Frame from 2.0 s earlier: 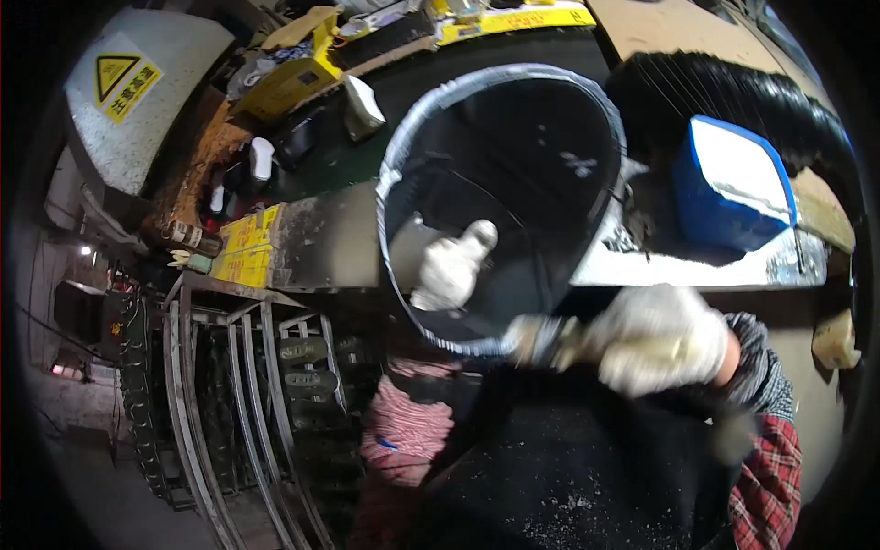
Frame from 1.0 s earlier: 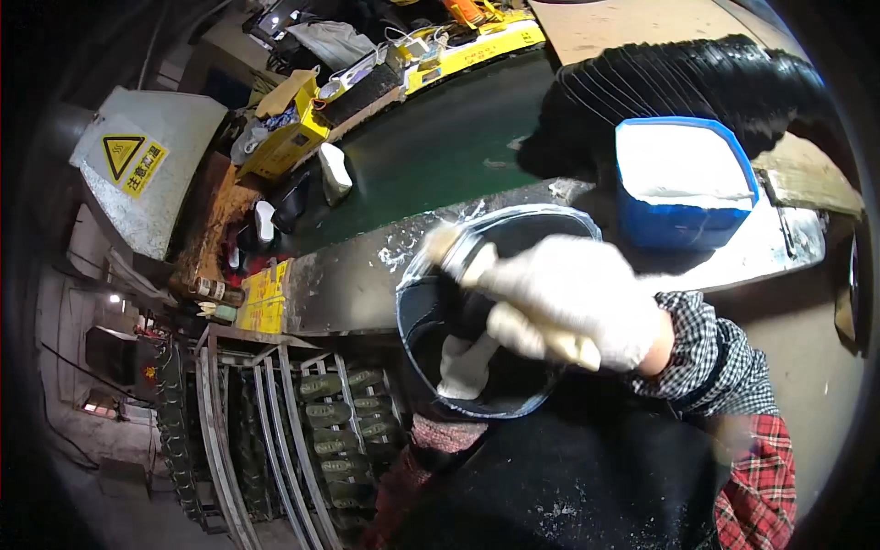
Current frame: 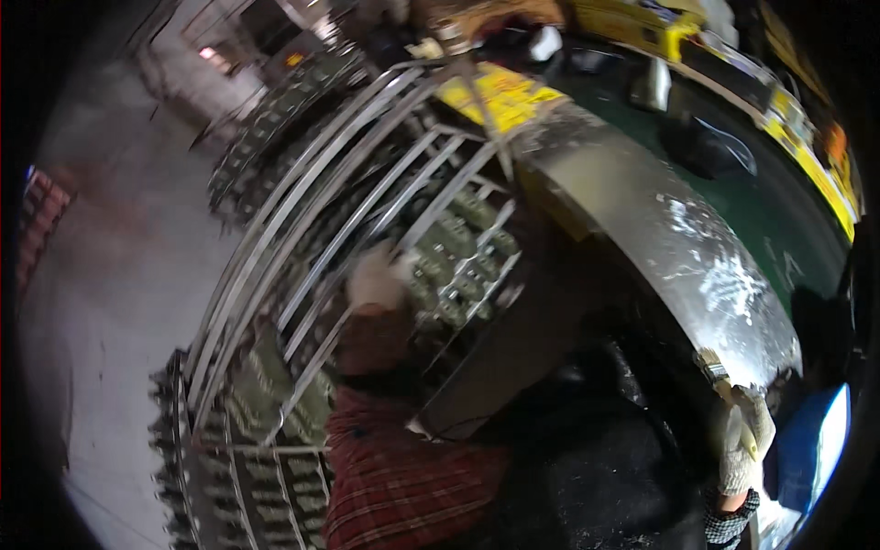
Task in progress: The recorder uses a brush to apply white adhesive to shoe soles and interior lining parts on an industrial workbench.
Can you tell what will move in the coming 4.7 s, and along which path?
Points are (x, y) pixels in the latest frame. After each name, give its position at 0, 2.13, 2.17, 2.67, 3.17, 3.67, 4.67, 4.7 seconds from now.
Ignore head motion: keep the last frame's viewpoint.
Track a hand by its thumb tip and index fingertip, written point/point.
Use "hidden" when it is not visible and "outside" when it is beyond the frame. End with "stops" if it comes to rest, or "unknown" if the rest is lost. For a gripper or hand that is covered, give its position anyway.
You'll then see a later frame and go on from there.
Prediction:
wooden-handled glue brush: (725, 390) (738, 391) (726, 403) (741, 399) (682, 426) (736, 401) hidden hidden
green shoe last with white insole: hidden (641, 343) (643, 344) (679, 343) (657, 344) (651, 313) (681, 110) (681, 110)
black shoe upper: hidden hidden hidden hidden hidden hidden (811, 300) (808, 267)
left hand: (406, 253)/(388, 241) (597, 329)/(632, 364) (601, 330)/(634, 366) (648, 324)/(684, 368) (620, 322)/(658, 354) (612, 286)/(649, 336) (824, 260)/(824, 263) (821, 249)/(821, 248)
right hand: (733, 408)/(739, 396) (760, 377)/(757, 367) (745, 398)/(747, 384) (738, 394)/(733, 390) (702, 444)/(703, 423) (730, 424)/(745, 403) unknown

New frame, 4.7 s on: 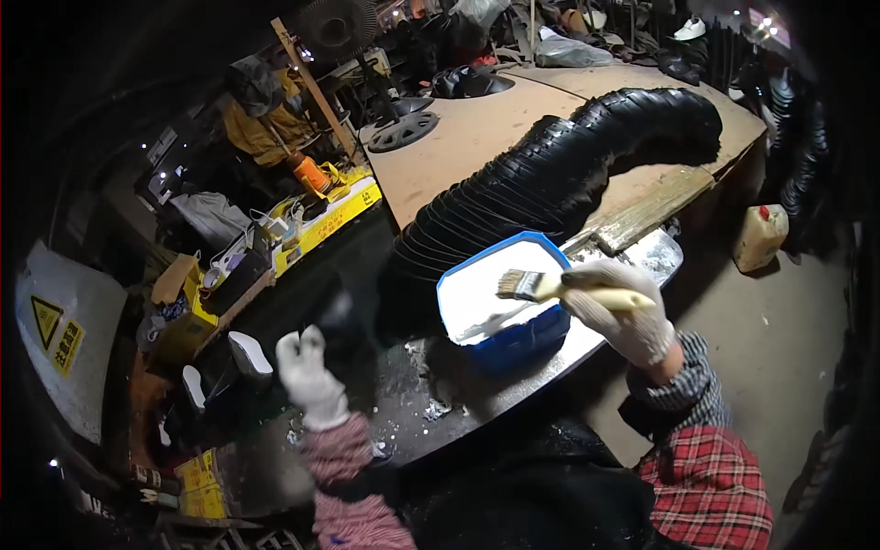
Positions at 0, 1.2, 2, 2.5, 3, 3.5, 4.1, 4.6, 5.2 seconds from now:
wooden-handled glue brush: (567, 289) (355, 391) (444, 420) (419, 400) (449, 432) (417, 477) (428, 464) (566, 274) (352, 444)
black shoe upper: (344, 330) (339, 473) (318, 444) (334, 463) (246, 376) stops
green shoe last with white insole: hidden hidden hidden hidden hidden hidden outside (371, 435) (402, 474)
left hand: (311, 336)/(312, 334) (356, 491)/(361, 487) (332, 447)/(347, 445) (361, 471)/(363, 454) (284, 393)/(287, 391) unknown
right hand: (569, 306)/(571, 282) (365, 397)/(358, 383) (451, 421)/(444, 416) (442, 418)/(420, 393) (470, 443)/(461, 423) (430, 480)/(428, 467) (439, 463)/(430, 456) (566, 266)/(570, 259) (359, 455)/(353, 443)

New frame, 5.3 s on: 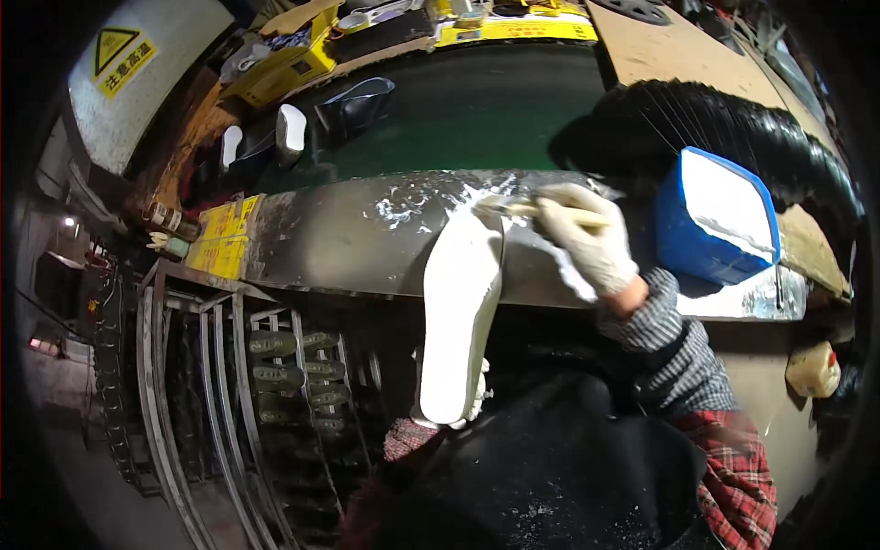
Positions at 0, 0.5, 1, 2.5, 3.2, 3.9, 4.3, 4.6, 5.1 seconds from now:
wooden-handled glue brush: (536, 210) (525, 348) (562, 346) (791, 301) (771, 283) (578, 275) (427, 380) (633, 278) (600, 251)
green shoe last with white insole: (459, 313) (489, 303) (485, 290) (313, 110) stops
black shoe upper: hidden hidden hidden (581, 109) (479, 236) (411, 261) (489, 218) (450, 223) (422, 252)
left hand: (409, 340)/(485, 365) (426, 330)/(479, 320) (427, 324)/(474, 311) (574, 67)/(561, 68) (454, 250)/(458, 209) (435, 300)/(436, 314) (477, 264)/(478, 285) (440, 235)/(446, 260) (424, 275)/(428, 245)
right hand: (542, 219)/(536, 211) (503, 334)/(495, 318) (596, 350)/(575, 332) (806, 331)/(805, 306) (783, 288)/(783, 280) (595, 276)/(583, 260) (421, 410)/(403, 348) (631, 305)/(619, 293) (622, 273)/(616, 251)

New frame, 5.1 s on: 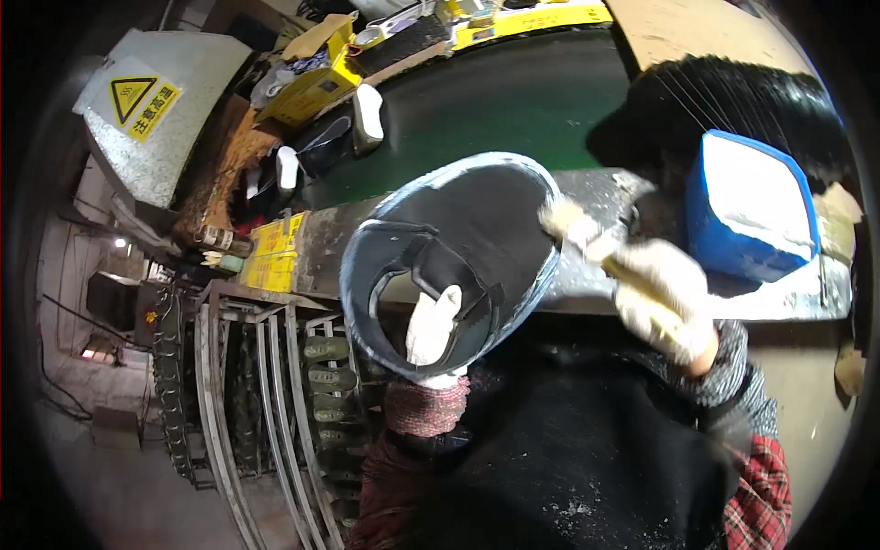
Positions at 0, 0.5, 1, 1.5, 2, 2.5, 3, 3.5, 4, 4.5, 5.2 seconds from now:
wooden-handled glue brush: (612, 258) (619, 287) (468, 369) (533, 374) (568, 346) (792, 205) (686, 248) (539, 348) (512, 305) (522, 378) (765, 202)
black shoe upper: (451, 264) (349, 145) stops
green shoe last with white insole: hidden hidden hidden hidden (302, 473) (494, 256) (549, 270) (534, 313) (525, 289) (527, 304) (371, 139)
left hand: (448, 288)/(453, 258) (383, 198)/(386, 190) outside outside (289, 490)/(300, 481) (439, 319)/(512, 272) (468, 329)/(501, 326) (458, 342)/(508, 335) (454, 329)/(499, 317) (450, 337)/(494, 327) (381, 218)/(416, 219)
right hand: (636, 281)/(629, 257) (626, 308)/(632, 281) (473, 387)/(476, 361) (533, 391)/(538, 366) (582, 356)/(576, 333) (794, 192)/(791, 185) (696, 285)/(695, 253) (550, 298)/(553, 286) (513, 335)/(516, 329) (560, 371)/(548, 362) (759, 276)/(758, 244)

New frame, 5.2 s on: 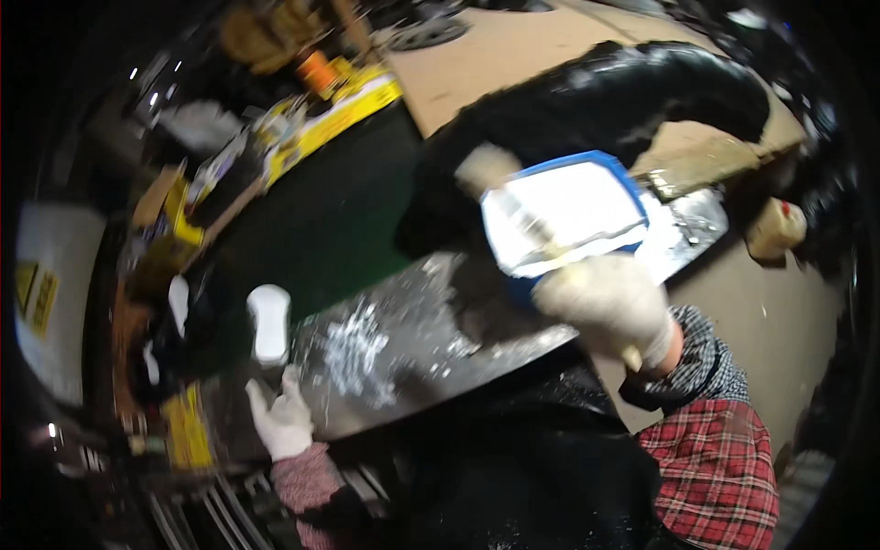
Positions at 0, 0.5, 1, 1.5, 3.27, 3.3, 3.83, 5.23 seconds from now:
wooden-handled glue brush: (547, 245) (672, 87) (621, 91) (603, 232) (444, 432) (447, 456) (380, 350) (389, 380)
black shoe upper: hidden hidden (326, 268) (329, 383) (328, 411) (328, 414) (343, 436) (213, 321)
nested stack of black shoe uppers: (516, 135) (517, 142) (450, 155) stops
left hand: (249, 383)/(279, 369) (395, 188)/(411, 189) (296, 253)/(320, 244) (343, 444)/(332, 423) (340, 445)/(337, 416) (343, 447)/(341, 418) (342, 448)/(331, 424) (308, 547)/(307, 530)
right hand: (570, 314)/(549, 294) (652, 84)/(663, 80) (599, 111)/(605, 100) (605, 229)/(606, 216) (458, 404)/(451, 393) (463, 425)/(454, 414) (386, 373)/(372, 336) (402, 395)/(398, 372)

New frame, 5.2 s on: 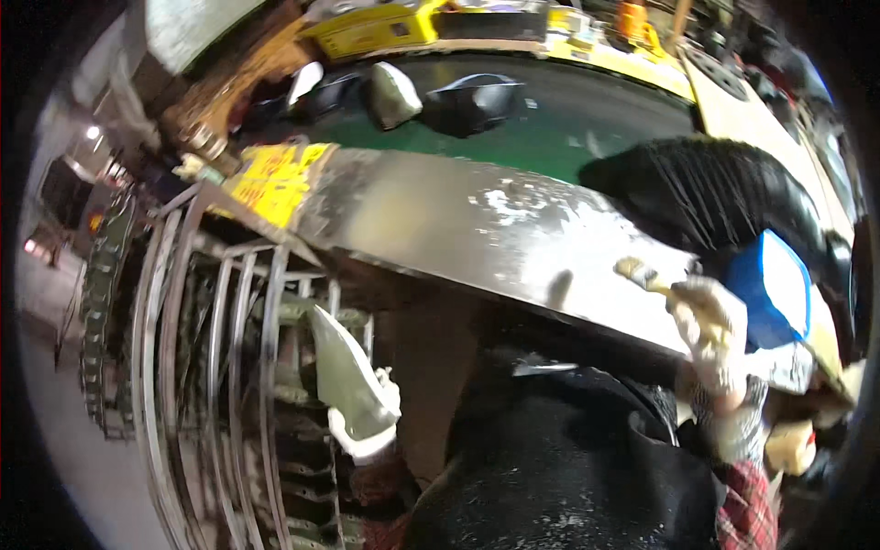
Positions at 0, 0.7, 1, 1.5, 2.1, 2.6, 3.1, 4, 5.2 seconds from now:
wooden-handled glue brush: (670, 290) (810, 333) (652, 313) (646, 272) (635, 361) (675, 298) (769, 348) (748, 285) (679, 361)
green shoe last with white insole: (352, 374) (550, 315) (538, 323) (551, 318) (546, 314) (483, 79) stops
black shoe upper: hidden hidden hidden hidden hidden hidden (619, 180) (531, 269) (555, 262)
left hand: (334, 390)/(348, 371) (511, 328)/(572, 343) (481, 337)/(545, 346) (494, 329)/(555, 336) (497, 323)/(555, 331) (460, 169)/(490, 182) (599, 131)/(609, 159) (528, 318)/(532, 320) (536, 302)/(547, 313)
right hand: (676, 310)/(680, 289) (821, 336)/(817, 331) (651, 337)/(650, 309) (651, 275)/(645, 271) (667, 364)/(648, 344) (674, 330)/(679, 305) (759, 376)/(771, 354) (748, 312)/(754, 278) (696, 363)/(690, 347)

